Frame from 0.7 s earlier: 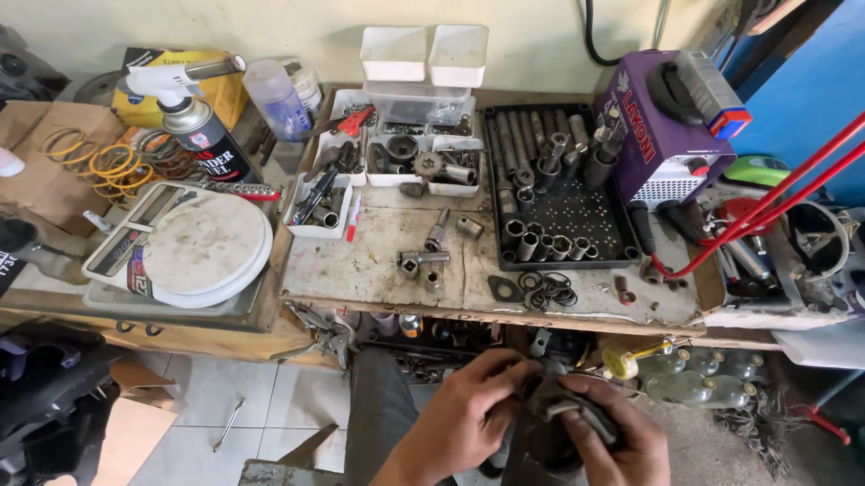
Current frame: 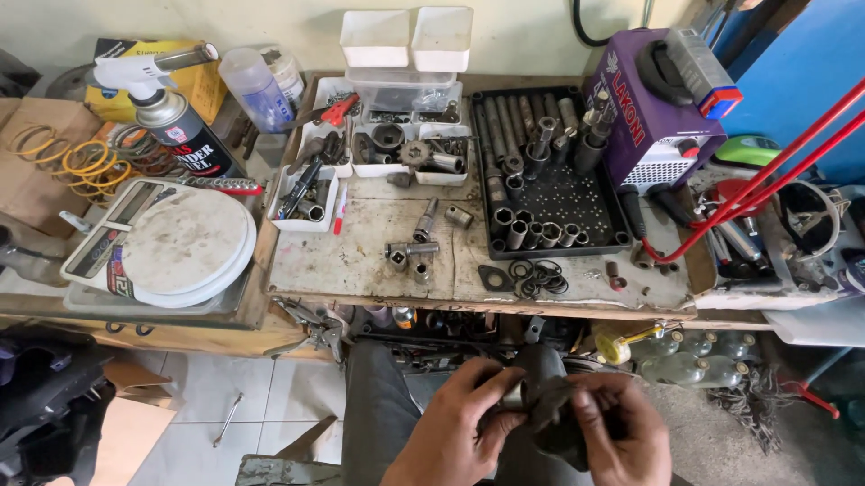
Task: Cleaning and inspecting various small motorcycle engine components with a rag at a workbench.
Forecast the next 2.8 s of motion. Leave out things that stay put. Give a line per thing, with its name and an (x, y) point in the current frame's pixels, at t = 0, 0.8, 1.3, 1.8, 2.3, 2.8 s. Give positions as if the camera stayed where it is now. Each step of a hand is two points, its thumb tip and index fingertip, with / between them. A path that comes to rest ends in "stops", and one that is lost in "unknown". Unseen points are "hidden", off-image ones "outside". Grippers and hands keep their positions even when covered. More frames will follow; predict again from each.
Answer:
dark dirty rag: (560, 421) (553, 419) (548, 430) (538, 441) (545, 430) (558, 434)
left hand: (512, 420)/(527, 380) (499, 416)/(522, 372) (511, 413)/(513, 370) (495, 412)/(518, 359) (518, 401)/(519, 391) (523, 403)/(527, 371)
right hand: (572, 404)/(574, 391) (532, 422)/(524, 400) (529, 423)/(523, 397) (531, 423)/(523, 396) (519, 420)/(517, 398) (538, 422)/(530, 404)

